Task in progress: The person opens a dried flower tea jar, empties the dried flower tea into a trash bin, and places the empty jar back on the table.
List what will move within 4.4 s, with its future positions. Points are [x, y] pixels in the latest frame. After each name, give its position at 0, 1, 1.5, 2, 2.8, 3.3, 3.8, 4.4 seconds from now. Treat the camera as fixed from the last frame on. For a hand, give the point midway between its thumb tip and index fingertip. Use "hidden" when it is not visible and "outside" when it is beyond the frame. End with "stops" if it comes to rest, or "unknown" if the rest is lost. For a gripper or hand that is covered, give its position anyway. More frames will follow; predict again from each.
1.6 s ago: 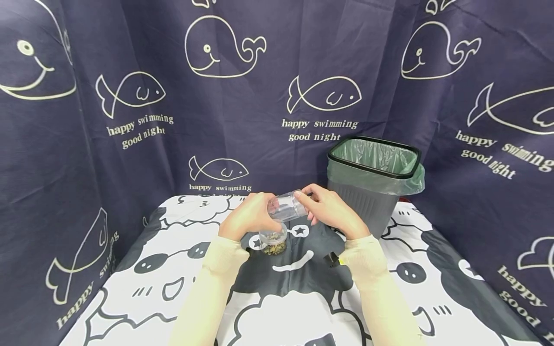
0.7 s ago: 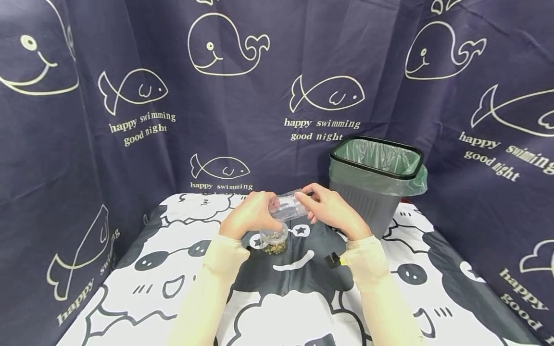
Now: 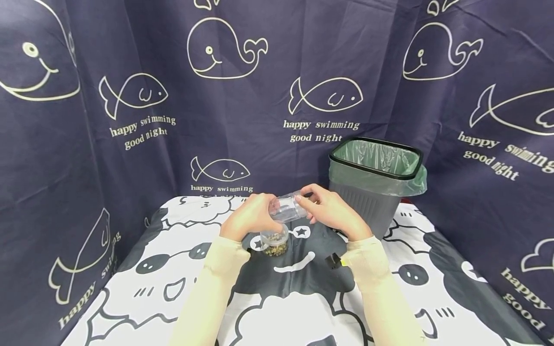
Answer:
clear plastic jar lid: [304, 204] [303, 203] [302, 202] [303, 201] [305, 196] [311, 195] [325, 215] [336, 240]
right hand: [303, 198] [303, 198] [303, 197] [305, 198] [308, 195] [316, 195] [327, 215] [339, 241]

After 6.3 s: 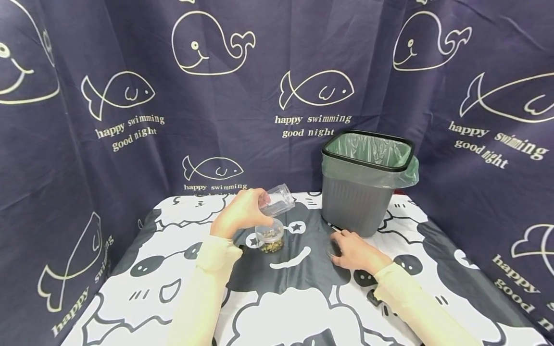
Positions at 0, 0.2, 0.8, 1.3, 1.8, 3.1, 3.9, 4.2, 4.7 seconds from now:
clear plastic flower tea jar: [274, 202] [275, 202] [276, 186] [286, 172] [292, 165] [302, 154] [307, 146] [311, 144] [317, 142]
left hand: [273, 213] [274, 213] [278, 197] [285, 181] [291, 174] [298, 162] [303, 154] [306, 152] [313, 150]

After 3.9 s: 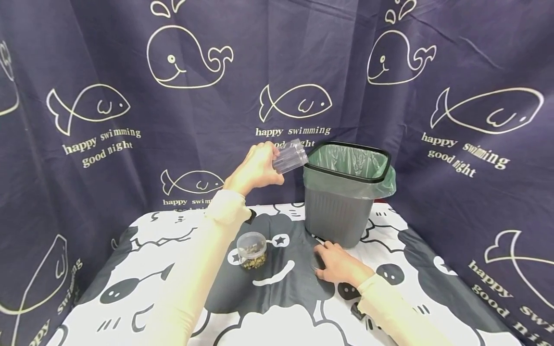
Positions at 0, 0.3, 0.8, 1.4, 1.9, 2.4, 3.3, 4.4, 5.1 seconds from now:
clear plastic flower tea jar: [287, 158] [290, 155] [296, 153] [305, 145] [310, 139] [314, 134] [322, 133] [324, 136] [325, 139]
left hand: [282, 166] [285, 164] [293, 161] [300, 154] [305, 148] [309, 141] [317, 139] stops

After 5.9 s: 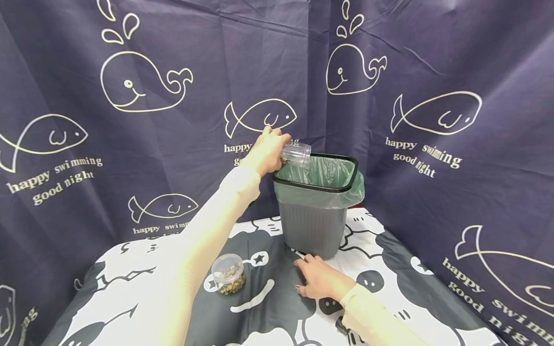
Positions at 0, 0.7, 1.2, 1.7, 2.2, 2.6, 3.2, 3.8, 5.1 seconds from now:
clear plastic flower tea jar: [291, 153] [292, 156] [292, 157] [294, 159] [298, 159] [300, 159] [302, 156] stops
left hand: [288, 152] [291, 153] [291, 154] [293, 155] [296, 154] [297, 155] [296, 153] [297, 151] [300, 149]
right hand: [303, 279] [306, 231] [317, 195] [324, 164] [314, 156] [308, 159] [312, 157] [315, 156] [321, 158]

